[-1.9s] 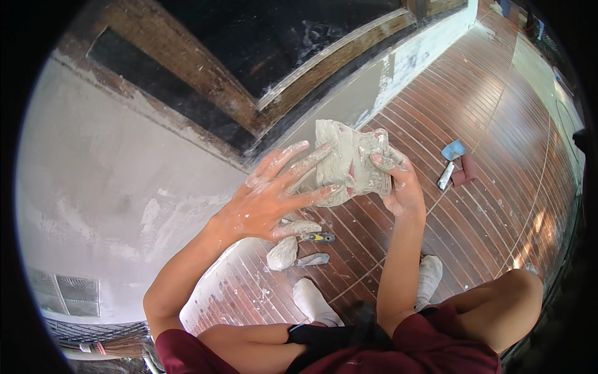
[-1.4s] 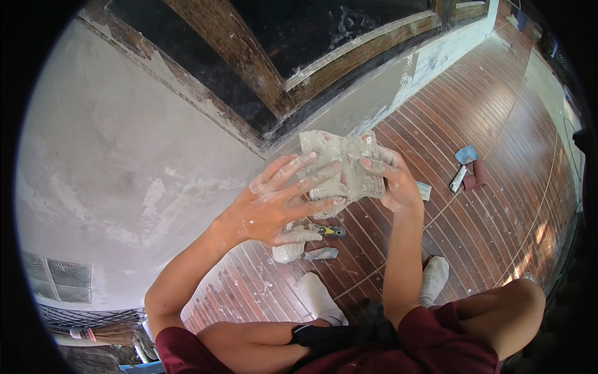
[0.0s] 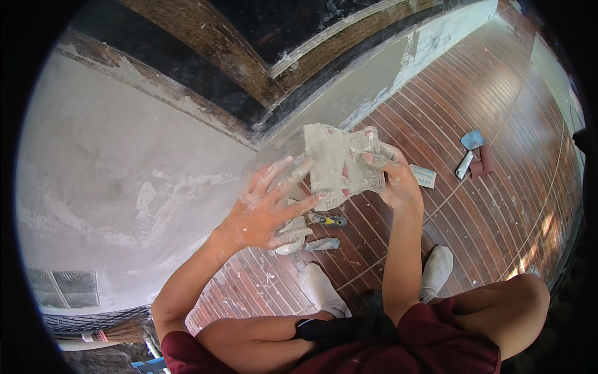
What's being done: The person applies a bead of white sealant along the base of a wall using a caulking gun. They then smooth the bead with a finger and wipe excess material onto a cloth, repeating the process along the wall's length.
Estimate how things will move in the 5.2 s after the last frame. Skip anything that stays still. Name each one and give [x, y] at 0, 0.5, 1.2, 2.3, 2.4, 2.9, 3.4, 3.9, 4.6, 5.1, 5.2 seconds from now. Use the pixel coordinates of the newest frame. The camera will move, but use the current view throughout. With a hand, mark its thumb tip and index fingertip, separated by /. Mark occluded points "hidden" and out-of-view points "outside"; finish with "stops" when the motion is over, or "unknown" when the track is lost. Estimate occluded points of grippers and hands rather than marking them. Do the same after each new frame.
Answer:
plaster-covered wide scraper: [343, 162] [341, 162] [341, 165] [346, 163] [345, 163] [345, 163] [344, 163] [342, 164] [348, 166] [385, 163] [391, 162]
left hand: [298, 235]/[320, 198] [305, 240]/[327, 207] [298, 236]/[329, 198] [306, 229]/[328, 193] [306, 237]/[334, 204] [305, 219]/[325, 195] [314, 232]/[330, 212] [316, 219]/[326, 203] [319, 189]/[327, 173] unknown
right hand: [367, 156]/[356, 143] [364, 156]/[353, 145] [363, 160]/[352, 147] [369, 158]/[358, 148] [369, 159]/[358, 148] [368, 158]/[356, 148] [366, 159]/[355, 147] [364, 160]/[353, 150] [369, 159]/[360, 151] [401, 162]/[392, 154] [407, 162]/[398, 155]

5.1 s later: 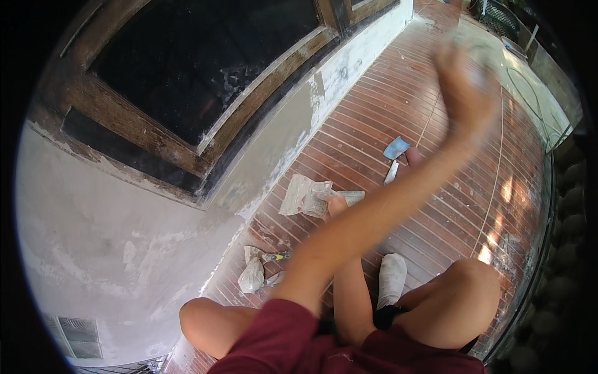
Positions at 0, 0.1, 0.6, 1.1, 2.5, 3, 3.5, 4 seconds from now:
plaster-covered wide scraper: [306, 197] [312, 195] [319, 199] [303, 208] [296, 220] [316, 219] [341, 219] [315, 218]
left hand: [502, 88]/[483, 69] [532, 211]/[544, 187] [499, 196]/[500, 173] [431, 125]/[444, 130] [365, 135]/[385, 134] [558, 192]/[559, 173] [523, 256]/[529, 233] [304, 186]/[309, 170]
right hand: [319, 192]/[312, 188] [325, 191]/[318, 187] [334, 196]/[328, 191] [319, 209]/[315, 212] [311, 211]/[305, 213] [325, 208]/[318, 208] [348, 217]/[343, 212] [326, 219]/[320, 212]

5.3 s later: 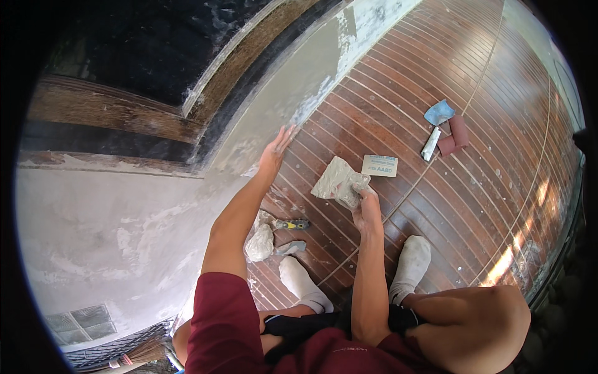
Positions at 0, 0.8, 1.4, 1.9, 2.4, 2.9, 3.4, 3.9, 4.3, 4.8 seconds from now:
plaster-covered wide scraper: [340, 182] [349, 180] [341, 177] [347, 173] [351, 174] [353, 175] [355, 175] stops
left hand: [278, 154]/[288, 137] [301, 113]/[306, 104] [288, 173]/[295, 152] [288, 171]/[288, 166] [281, 150]/[275, 155] [260, 181]/[270, 168] [274, 176]/[272, 168] [286, 172]/[281, 166] [270, 174]/[283, 160] [279, 174]/[285, 149]
right hand: [356, 184]/[350, 177] [364, 182]/[359, 175] [358, 178]/[353, 171] [365, 177]/[361, 167] [371, 177]/[365, 169] [372, 178]/[367, 169] stops

